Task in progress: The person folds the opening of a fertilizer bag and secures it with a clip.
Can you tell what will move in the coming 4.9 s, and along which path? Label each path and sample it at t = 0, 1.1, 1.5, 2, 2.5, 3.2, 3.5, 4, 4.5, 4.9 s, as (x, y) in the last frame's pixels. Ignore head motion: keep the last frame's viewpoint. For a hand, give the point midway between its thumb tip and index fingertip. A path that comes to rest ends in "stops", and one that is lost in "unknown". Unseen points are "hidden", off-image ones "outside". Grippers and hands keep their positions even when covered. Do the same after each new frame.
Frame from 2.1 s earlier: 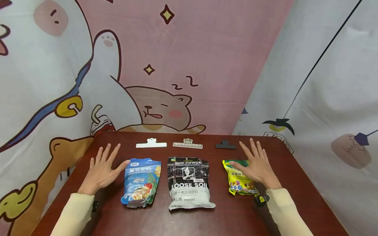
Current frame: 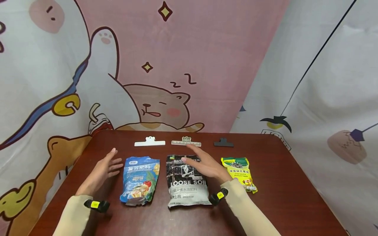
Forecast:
left hand: (120, 150) (121, 158) (125, 161) (126, 165) (127, 167) (127, 168) (129, 168) (130, 166) (129, 164) (127, 160)
right hand: (188, 152) (169, 152) (162, 158) (160, 161) (163, 161) (163, 165) (161, 166) (161, 163) (160, 162) (161, 159)

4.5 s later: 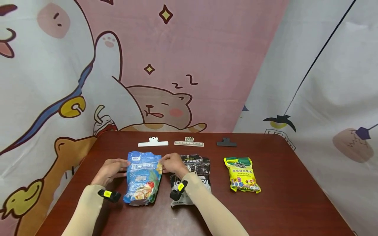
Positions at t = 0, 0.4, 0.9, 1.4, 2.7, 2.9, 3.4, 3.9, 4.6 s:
blue fertilizer bag: (144, 178) (143, 176) (144, 172) (145, 167) (145, 167) (146, 167) (146, 169) (146, 171) (146, 173)
left hand: (133, 164) (131, 160) (130, 154) (130, 151) (126, 151) (131, 155) (133, 159) (133, 161) (135, 161)
right hand: (163, 162) (163, 159) (164, 153) (167, 151) (164, 150) (162, 152) (160, 158) stops

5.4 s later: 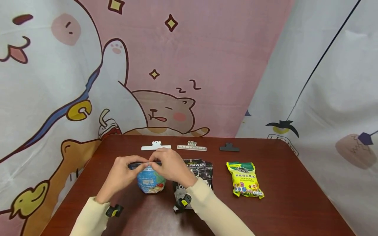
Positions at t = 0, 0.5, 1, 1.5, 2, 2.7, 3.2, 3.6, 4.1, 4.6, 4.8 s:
left hand: (153, 164) (152, 164) (149, 163) (148, 164) (144, 165) (144, 163) (139, 164) (138, 162) (137, 160) stops
right hand: (152, 163) (153, 163) (155, 163) (156, 164) (158, 165) (159, 163) (161, 164) (162, 163) (164, 161) stops

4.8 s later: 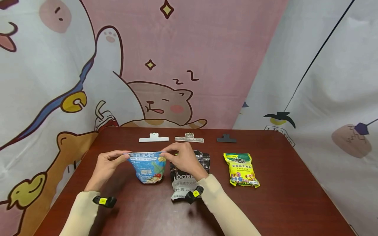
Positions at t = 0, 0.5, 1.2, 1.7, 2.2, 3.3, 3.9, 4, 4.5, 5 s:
right hand: (163, 155) (164, 155) (165, 153) (166, 142) (165, 141) (156, 138) (156, 137) (157, 137) (158, 136) (156, 139)

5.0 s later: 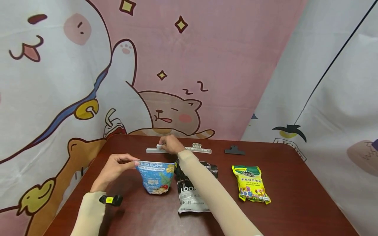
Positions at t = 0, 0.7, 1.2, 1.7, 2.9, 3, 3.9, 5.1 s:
white bag clip: (159, 149) (161, 148) (162, 148) (163, 146) (167, 146) (167, 146) (163, 154) (156, 162)
right hand: (163, 147) (164, 146) (166, 144) (168, 142) (173, 142) (173, 142) (169, 149) (160, 155)

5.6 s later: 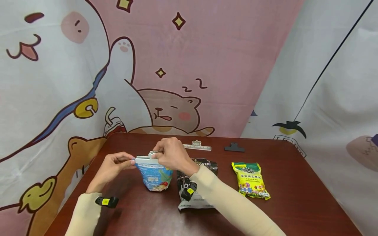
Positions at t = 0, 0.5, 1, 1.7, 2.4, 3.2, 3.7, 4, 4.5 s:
white bag clip: (152, 160) (150, 161) (149, 160) (151, 161) (153, 160) (153, 158) (154, 153) (156, 150) (157, 148)
left hand: (139, 161) (138, 162) (137, 162) (139, 161) (139, 161) (140, 158) (142, 154) (144, 151) (144, 149)
right hand: (156, 154) (153, 156) (153, 156) (152, 157) (169, 149) (174, 162) (175, 157) (176, 153) (175, 152)

